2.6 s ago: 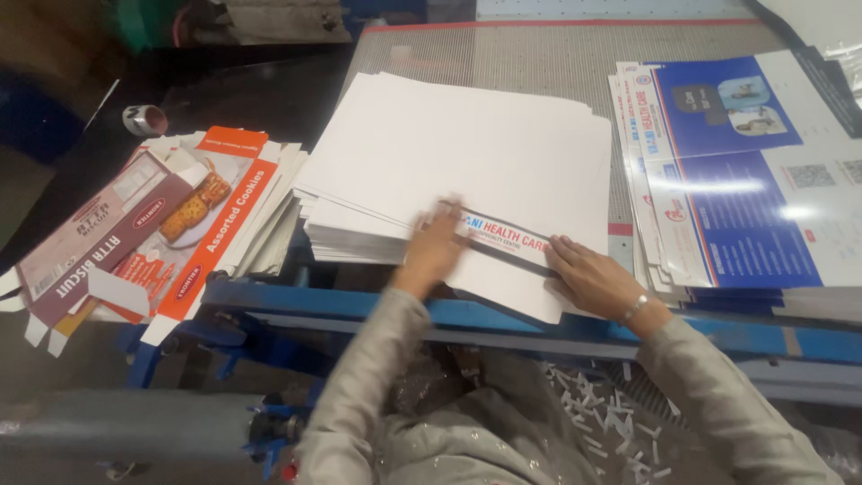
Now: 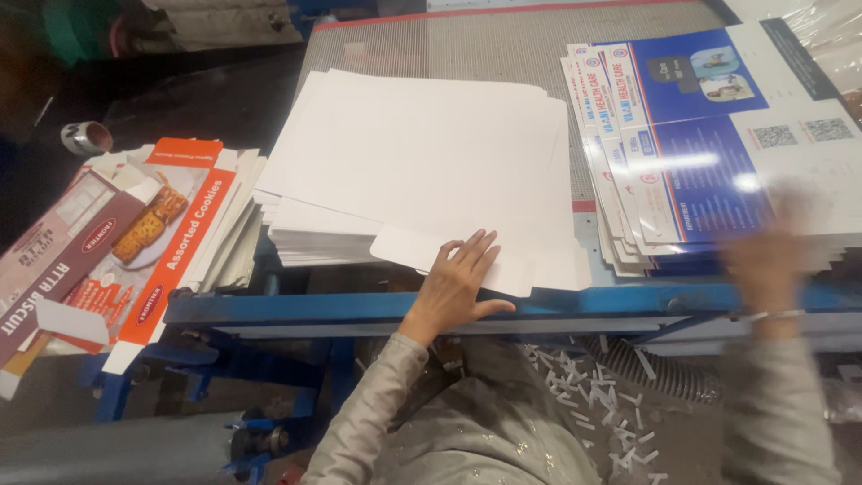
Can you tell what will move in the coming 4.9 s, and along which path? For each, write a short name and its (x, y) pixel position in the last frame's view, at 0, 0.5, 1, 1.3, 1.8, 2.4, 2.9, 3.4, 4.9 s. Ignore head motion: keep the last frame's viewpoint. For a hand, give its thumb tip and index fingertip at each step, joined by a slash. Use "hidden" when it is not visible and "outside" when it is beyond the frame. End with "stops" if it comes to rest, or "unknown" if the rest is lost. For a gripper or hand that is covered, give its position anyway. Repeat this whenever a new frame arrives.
left hand: (514, 307)/(493, 247) (499, 237)/(492, 232) (488, 239)/(489, 232) (487, 239)/(488, 234) (486, 240)/(489, 225) (487, 241)/(489, 227) (487, 241)/(491, 225) (490, 239)/(488, 228) (488, 237)/(483, 236)

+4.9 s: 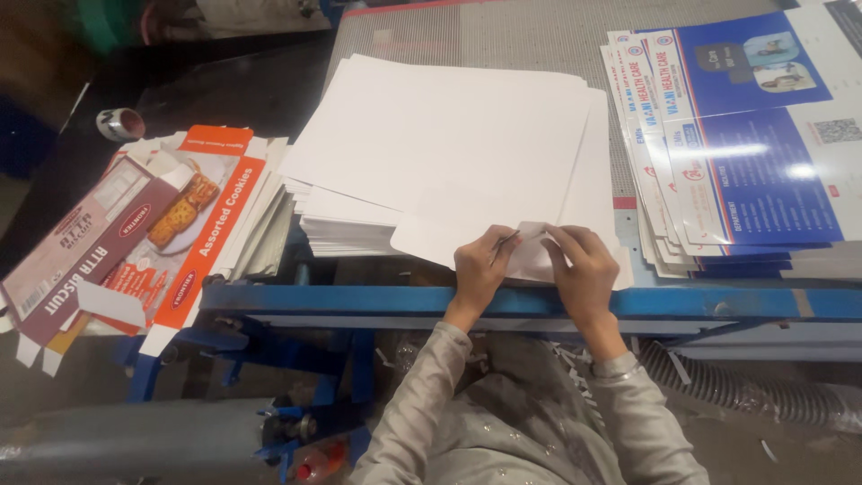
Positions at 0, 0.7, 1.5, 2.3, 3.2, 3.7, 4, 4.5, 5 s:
Vaani Health Care printed folder sheet: (447, 158) (446, 163) (453, 155) (456, 153) (447, 156) (443, 160) (442, 158) (441, 146) (448, 139)
left hand: (518, 235)/(512, 234) (474, 218)/(447, 197) (515, 231)/(502, 191) (509, 228)/(503, 197) (534, 227)/(523, 193) (465, 226)/(445, 189) (537, 225)/(526, 221) (543, 228)/(526, 230) (539, 229)/(530, 227)
right hand: (548, 239)/(550, 227) (566, 230)/(571, 228) (536, 226)/(532, 198) (505, 197)/(512, 158) (552, 219)/(555, 212) (533, 255)/(538, 229) (537, 239)/(542, 224) stops

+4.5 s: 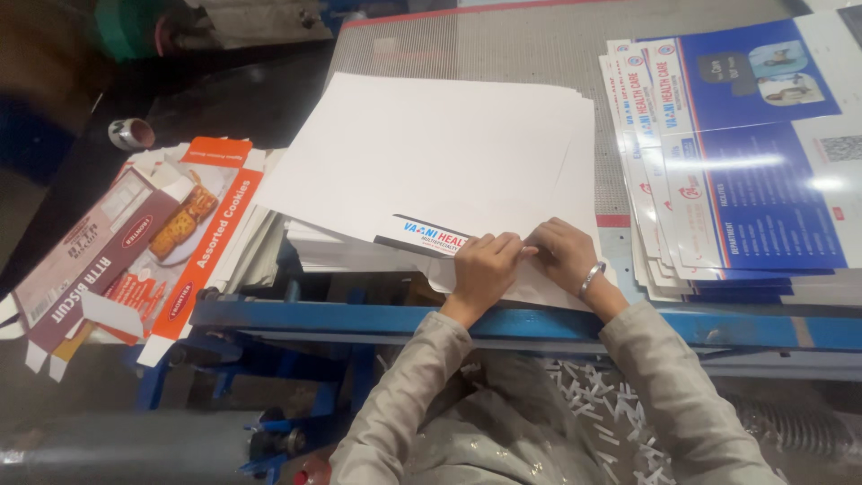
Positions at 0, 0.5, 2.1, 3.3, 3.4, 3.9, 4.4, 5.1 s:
Vaani Health Care printed folder sheet: (428, 164) (432, 161) (794, 152) stops
Vaani Health Care printed folder sheet: hidden hidden (442, 183) (434, 173) (430, 171) (437, 169) (433, 170) (425, 167)
left hand: (534, 248)/(516, 249) (529, 250)/(520, 247) (535, 262)/(507, 225) (530, 247)/(518, 241) (526, 245)/(518, 241) (522, 253)/(530, 245) (521, 252)/(524, 244) (516, 247)/(520, 239)

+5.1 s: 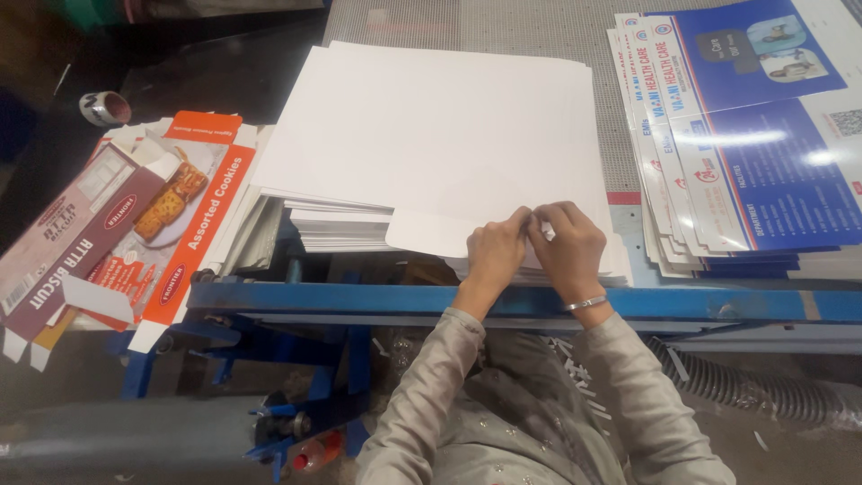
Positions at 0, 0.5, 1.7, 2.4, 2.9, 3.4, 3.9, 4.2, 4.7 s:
white tape backing strip: (548, 232) hidden (771, 307) stops
left hand: (525, 225)/(529, 217) (539, 227)/(532, 224) (473, 196)/(447, 186) (483, 211)/(468, 173) (482, 208)/(471, 175) (428, 191)/(419, 164) (497, 222)/(485, 187) (507, 217)/(499, 209) (508, 232)/(505, 223)
right hand: (533, 219)/(538, 217) (659, 269)/(663, 271) (578, 225)/(586, 223) (486, 221)/(474, 188) (524, 191)/(530, 147) (533, 185)/(537, 163) (543, 231)/(545, 207) (532, 232)/(531, 212) (534, 226)/(529, 217)

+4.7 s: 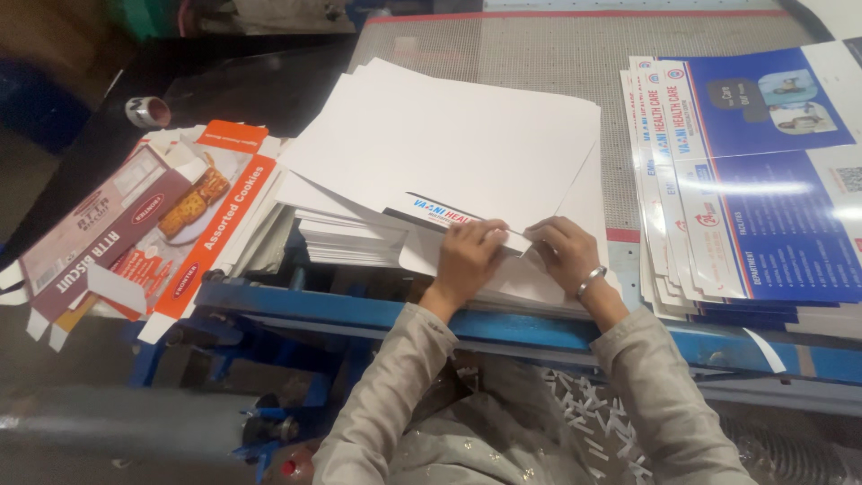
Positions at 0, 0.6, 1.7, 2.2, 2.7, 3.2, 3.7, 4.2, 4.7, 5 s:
Vaani Health Care printed folder sheet: (444, 158) (452, 155) (446, 157) (459, 147) (611, 157) (814, 171) stops
Vaani Health Care printed folder sheet: hidden hidden hidden (449, 234) (449, 234) (437, 169) (444, 170) (437, 167) stops
left hand: (506, 249)/(503, 240) (522, 248)/(514, 247) (525, 251)/(513, 249) (488, 246)/(484, 219) (503, 235)/(487, 222) (528, 307)/(513, 255) (518, 320)/(505, 243) (554, 264)/(537, 251) (529, 248)/(527, 239) (526, 249)/(524, 244)
right hand: (532, 245)/(528, 236) (517, 254)/(525, 252) (521, 255)/(527, 250) (574, 220)/(576, 218) unknown

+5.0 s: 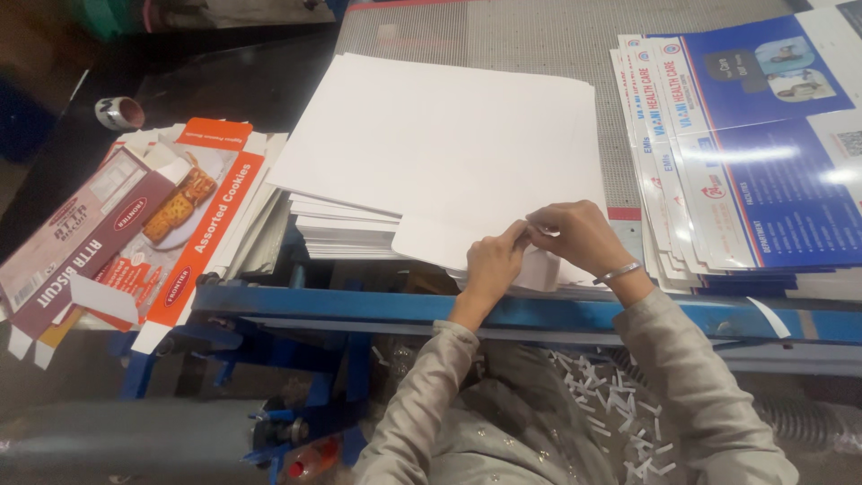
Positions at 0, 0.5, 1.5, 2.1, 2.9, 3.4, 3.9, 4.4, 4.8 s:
white tape backing strip: hidden hidden (548, 237) (616, 280) (575, 297) stops
left hand: (529, 236)/(526, 231) (531, 237)/(529, 232) (529, 236)/(530, 226) (537, 240)/(535, 234) (463, 232)/(467, 206) (462, 200)/(433, 171) (462, 214)/(455, 188) (470, 227)/(468, 192) (502, 217)/(497, 188)
right hand: (531, 231)/(531, 223) (536, 233)/(532, 227) (533, 229)/(536, 222) (624, 279)/(621, 268) (567, 230)/(570, 225) (565, 226)/(571, 227) (568, 217)/(580, 210) (452, 227)/(454, 179) (492, 193)/(506, 145)

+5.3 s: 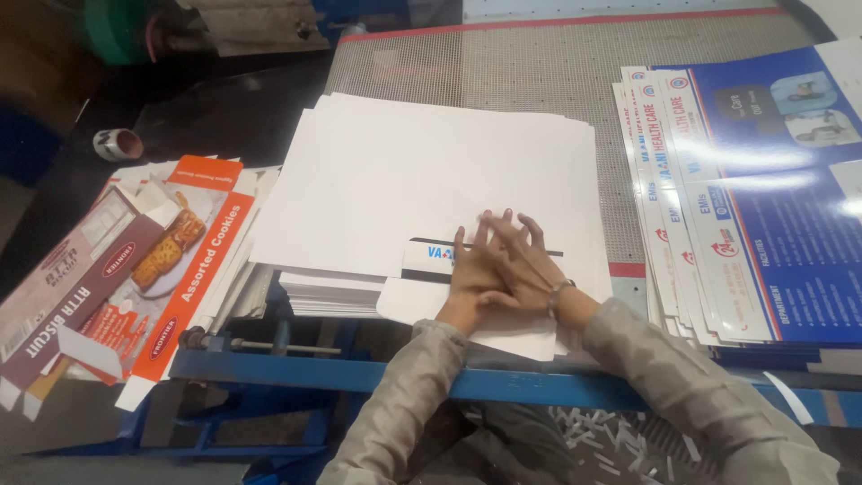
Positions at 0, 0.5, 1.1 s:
Vaani Health Care printed folder sheet: (428, 195) (424, 204) (429, 216)
left hand: (526, 281)/(524, 232) (527, 278)/(521, 247) (528, 297)/(514, 289)
right hand: (483, 273)/(482, 220) (541, 301)/(535, 260) (527, 308)/(526, 289)

